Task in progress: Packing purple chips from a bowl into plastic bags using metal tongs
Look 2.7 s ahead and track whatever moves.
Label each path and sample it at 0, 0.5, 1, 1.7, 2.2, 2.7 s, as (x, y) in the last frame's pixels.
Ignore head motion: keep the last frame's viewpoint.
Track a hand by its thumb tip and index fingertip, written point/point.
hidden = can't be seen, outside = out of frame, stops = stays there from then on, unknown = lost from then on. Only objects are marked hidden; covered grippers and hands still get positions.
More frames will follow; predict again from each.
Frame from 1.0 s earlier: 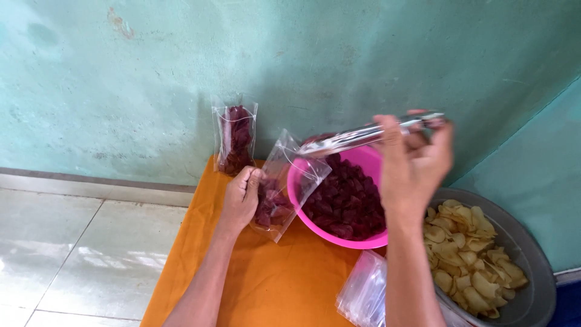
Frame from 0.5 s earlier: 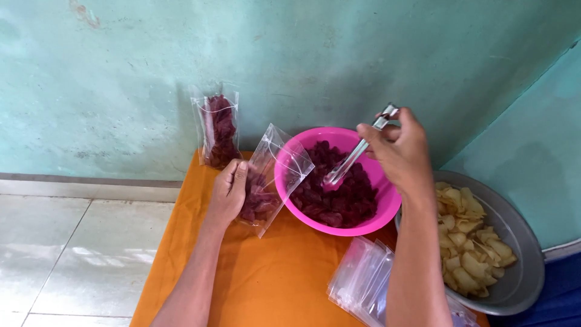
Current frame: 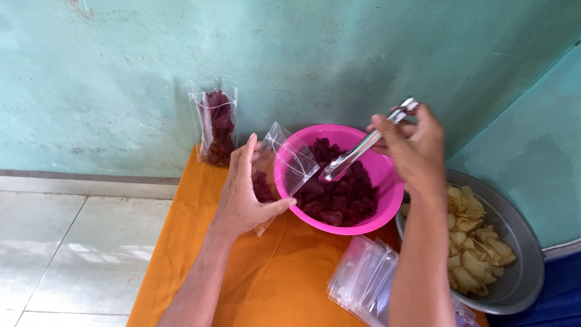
metal tongs: (367, 143) (380, 127) (314, 149) (323, 140) (319, 142) (313, 142)
clear plastic bag partly filled with purple chips: (277, 177) (280, 172) (283, 179) (275, 183) (280, 190) (279, 189)
left hand: (296, 204)/(254, 136) (290, 197)/(256, 140) (296, 202)/(266, 142) (251, 170)/(254, 188) (251, 168)/(241, 196) (258, 172)/(247, 193)
right hand: (380, 115)/(396, 111) (402, 99)/(422, 98) (319, 125)/(335, 111) (333, 111)/(350, 110) (330, 115)/(344, 114) (323, 118)/(342, 110)

